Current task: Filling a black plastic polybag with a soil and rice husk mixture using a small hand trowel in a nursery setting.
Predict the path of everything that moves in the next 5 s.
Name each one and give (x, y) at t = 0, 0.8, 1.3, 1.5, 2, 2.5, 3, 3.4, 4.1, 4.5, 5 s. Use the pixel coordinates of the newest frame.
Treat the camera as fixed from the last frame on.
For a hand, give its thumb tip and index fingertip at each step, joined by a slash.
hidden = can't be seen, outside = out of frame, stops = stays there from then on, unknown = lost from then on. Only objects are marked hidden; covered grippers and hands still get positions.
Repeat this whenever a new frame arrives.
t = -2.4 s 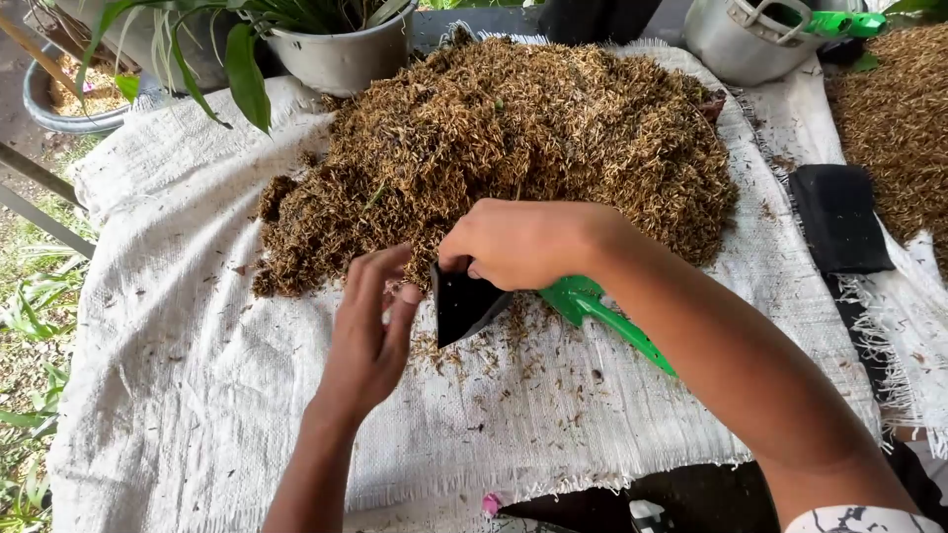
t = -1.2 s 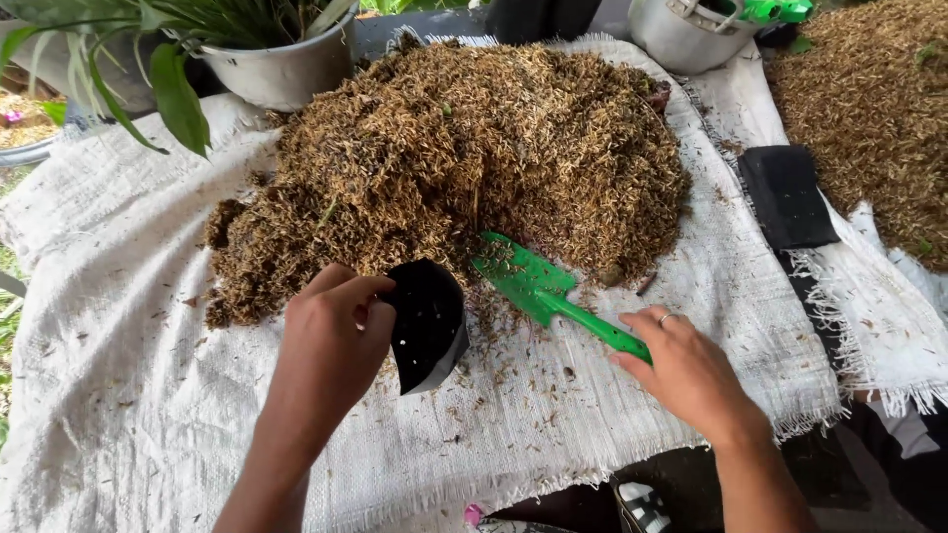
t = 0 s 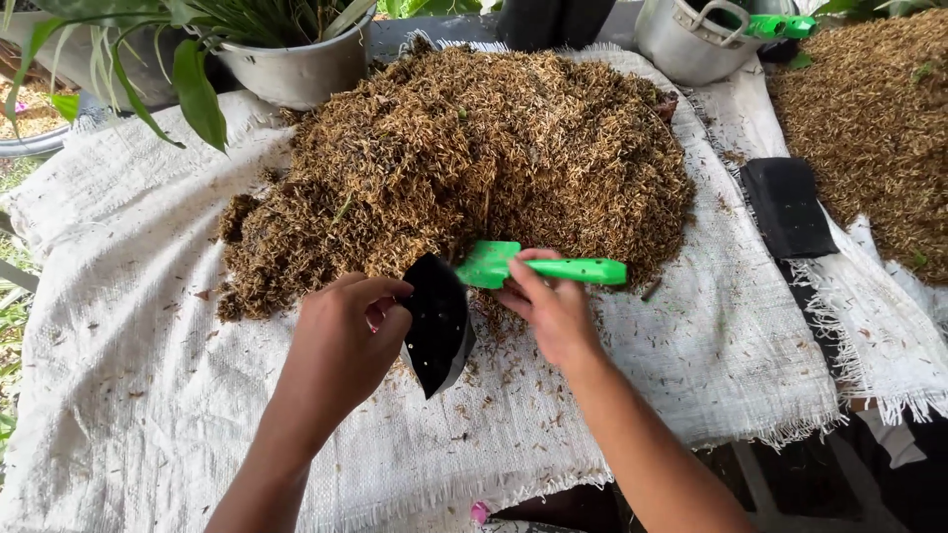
black plastic polybag: (437, 324) (498, 286) (500, 305) (493, 294) (480, 302) (481, 302) (485, 295) stops
green hand trowel: (530, 268) (674, 179) (567, 223) (539, 240) (519, 255) (534, 272) (734, 281) (720, 371) (706, 360) (613, 276) (656, 280)
left hand: (398, 313)/(415, 295) (461, 261)/(475, 247) (469, 271)/(482, 255) (457, 282)/(470, 268) (451, 290)/(463, 276) (447, 285)/(462, 271) (447, 283)/(461, 274) (448, 291)/(461, 268) (475, 282)/(468, 261) (476, 282)/(473, 266) (446, 298)/(450, 250)
right hand: (508, 265)/(513, 264) (677, 175)/(686, 161) (538, 243)/(540, 234) (522, 266)/(530, 278) (504, 283)/(513, 289) (516, 287)/(517, 285) (744, 297)/(751, 277) (719, 376)/(719, 374) (706, 357)/(706, 356) (600, 271)/(603, 266) (659, 275)/(661, 268)

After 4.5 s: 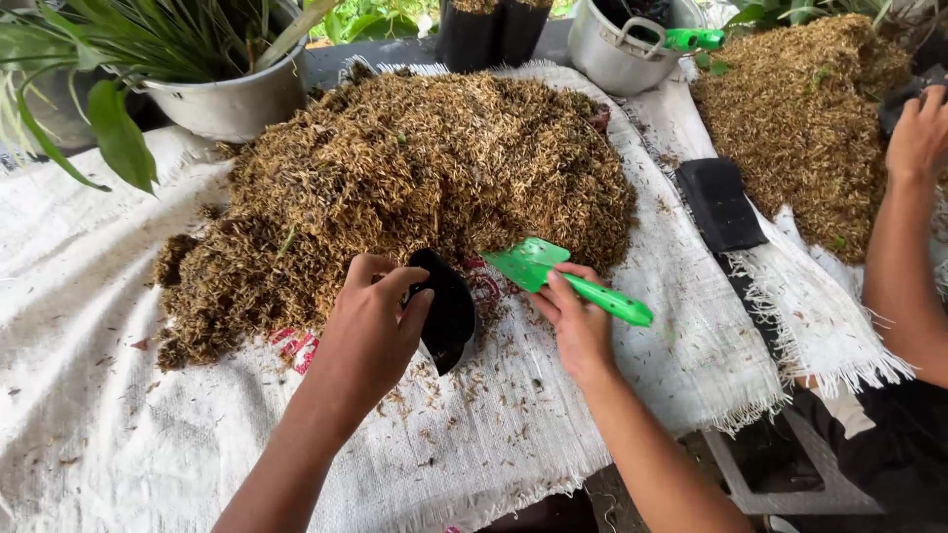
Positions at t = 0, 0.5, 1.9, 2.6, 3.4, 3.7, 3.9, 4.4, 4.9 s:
green hand trowel: (563, 280) (603, 280) (481, 291) (663, 341) (623, 289) (577, 279) (509, 288) (476, 281) (475, 279)
left hand: (428, 298)/(425, 282) (399, 316)/(400, 269) (396, 307)/(402, 272) (442, 309)/(431, 284) (425, 303)/(422, 285) (413, 311)/(422, 280) (409, 313)/(415, 278) (395, 322)/(408, 287) (396, 317)/(409, 271)
right hand: (552, 275)/(555, 270) (606, 275)/(608, 268) (466, 308)/(467, 312) (666, 338)/(671, 344) (622, 280)/(623, 275) (561, 283)/(564, 273) (491, 284)/(492, 292) (465, 293)/(482, 310) (454, 288)/(468, 302)

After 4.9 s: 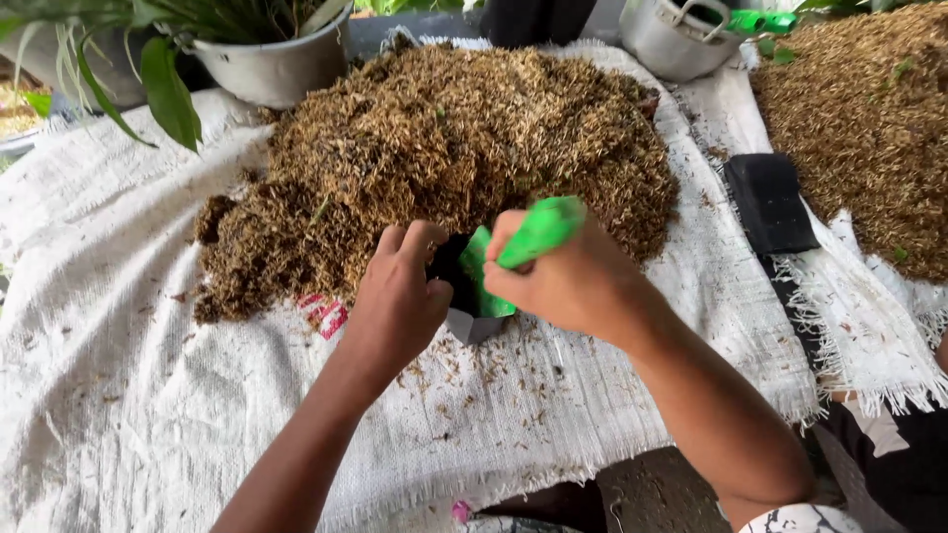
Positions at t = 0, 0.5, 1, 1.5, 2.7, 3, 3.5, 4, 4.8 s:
black plastic polybag: (470, 293) (479, 283) (482, 282) (470, 270) (456, 267) (455, 268) (455, 264) (481, 253) (457, 251)
green hand trowel: (511, 255) (716, 305) (624, 304) (605, 276) (498, 234) (495, 233) (510, 234) (648, 289) (605, 319)
left hand: (426, 288)/(442, 243) (451, 282)/(434, 237) (460, 267)/(444, 232) (459, 215)/(458, 220) (423, 274)/(433, 267) (427, 267)/(435, 258) (424, 265)/(430, 249) (529, 283)/(471, 286) (500, 292)/(480, 299)
right hand: (488, 262)/(502, 277) (723, 299)/(721, 296) (619, 304)/(623, 293) (604, 270)/(606, 271) (489, 237)/(500, 241) (487, 234)/(496, 248) (504, 244)/(509, 256) (642, 286)/(635, 282) (594, 321)/(590, 314)

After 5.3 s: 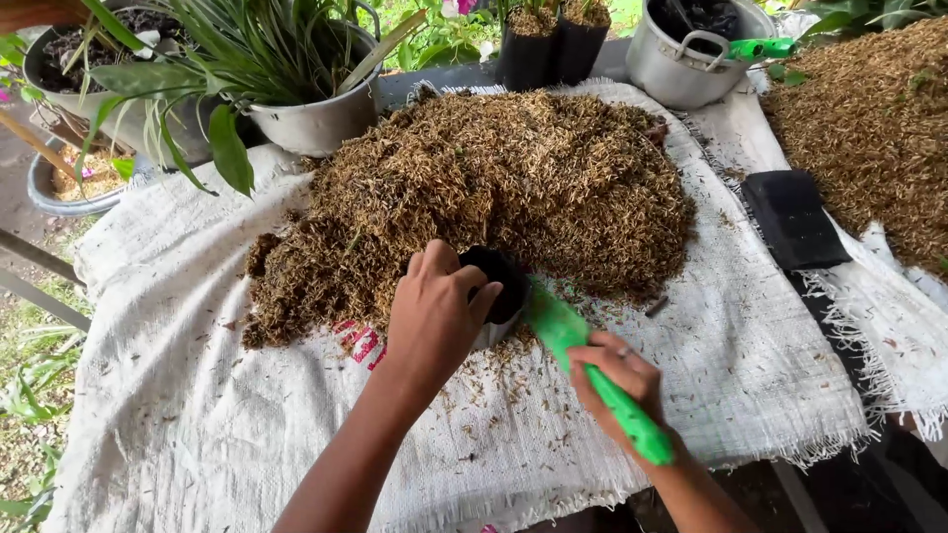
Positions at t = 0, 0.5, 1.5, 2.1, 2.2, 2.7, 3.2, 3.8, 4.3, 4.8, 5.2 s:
black plastic polybag: (495, 293) (480, 294) (488, 296) (483, 308) (481, 307) (472, 306) (475, 300) (478, 301) (476, 301) (476, 304) (484, 294)
green hand trowel: (590, 370) (670, 355) (647, 238) (523, 237) (507, 251) (506, 262) (520, 270) (524, 270) (501, 259) stops
left hand: (501, 290)/(481, 289) (441, 292)/(449, 275) (453, 291)/(466, 279) (449, 289)/(451, 265) (448, 290)/(449, 265) (429, 293)/(433, 266) (435, 292)/(442, 268) (448, 288)/(459, 283) (469, 337)/(477, 340) (469, 345)/(479, 334) (497, 333)/(505, 320)
right hand: (573, 359)/(574, 355) (673, 350)/(666, 352) (643, 235)/(662, 237) (520, 241)/(527, 230) (506, 261)/(512, 251) (499, 269)/(510, 266) (508, 274)/(524, 270) (519, 273)/(528, 269) (504, 265)/(511, 264) (500, 275)/(493, 261) (495, 275)/(481, 261)

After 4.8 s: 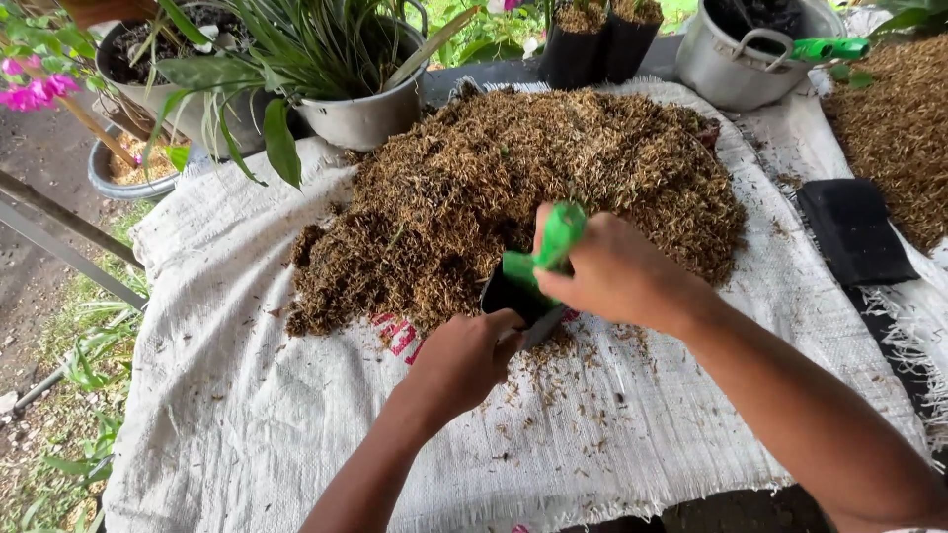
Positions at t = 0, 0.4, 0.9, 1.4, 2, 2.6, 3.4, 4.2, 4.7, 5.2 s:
black plastic polybag: (520, 303) (529, 294) (525, 305) (539, 317) (533, 312) (522, 314) (535, 319) (552, 404) (517, 324) (511, 311)
green hand trowel: (544, 256) (546, 260) (544, 252) (531, 278) (559, 254) (537, 289) (720, 333) (598, 249) (676, 319) (610, 281)
left hand: (512, 344)/(521, 333) (541, 333)/(549, 321) (545, 351)/(549, 335) (552, 345)/(558, 338) (480, 350)/(504, 328) (480, 324)/(494, 312) (538, 375)/(529, 388) (541, 365)/(526, 306) (490, 297)/(496, 297) (475, 306)/(485, 299)
right hand: (549, 276)/(543, 262) (547, 276)/(533, 261) (536, 279)/(534, 266) (530, 305)/(524, 293) (558, 273)/(557, 252) (555, 289)/(549, 294) (735, 333)/(744, 334) (598, 244)/(586, 255) (673, 317)/(670, 320) (593, 281)/(597, 281)

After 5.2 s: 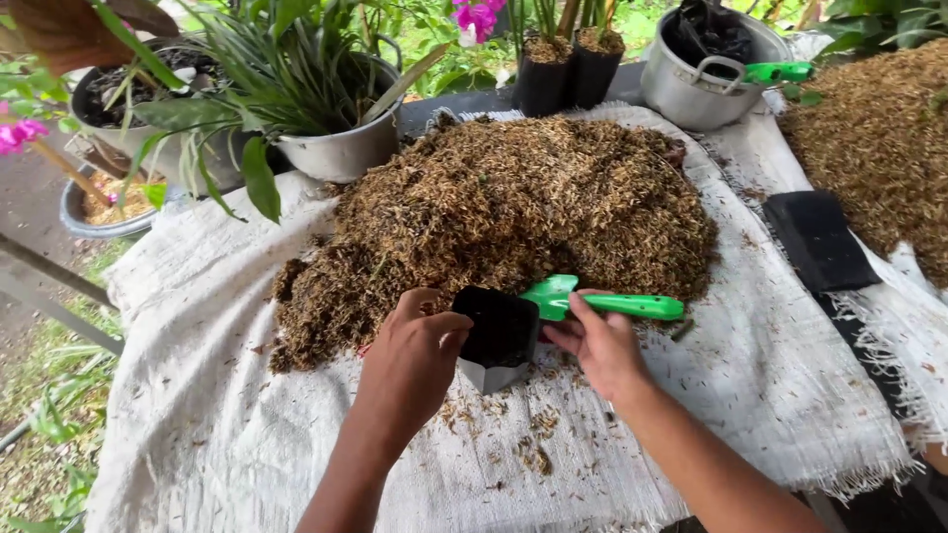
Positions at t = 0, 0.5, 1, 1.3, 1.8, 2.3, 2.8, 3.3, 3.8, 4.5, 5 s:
green hand trowel: (590, 302) (668, 273) (569, 299) (543, 289) (536, 306) (524, 315) (525, 301) (515, 307) (510, 294) (508, 292) (495, 306)
left hand: (457, 335)/(467, 328) (461, 321)/(475, 297) (465, 316)/(482, 295) (462, 322)/(479, 301) (454, 327)/(477, 298) (455, 335)/(474, 287) (457, 355)/(470, 301) (451, 335)/(465, 295) (486, 381)/(491, 360) (475, 389)/(478, 384) (481, 395)/(490, 382)
right hand: (573, 302)/(577, 302) (672, 273)/(669, 270) (551, 308)/(563, 291) (528, 297)/(533, 293) (523, 314)/(532, 309) (509, 322)/(516, 322) (521, 307)/(523, 313) (506, 309)/(512, 304) (499, 315)/(497, 296) (501, 313)/(505, 302) (485, 333)/(479, 316)

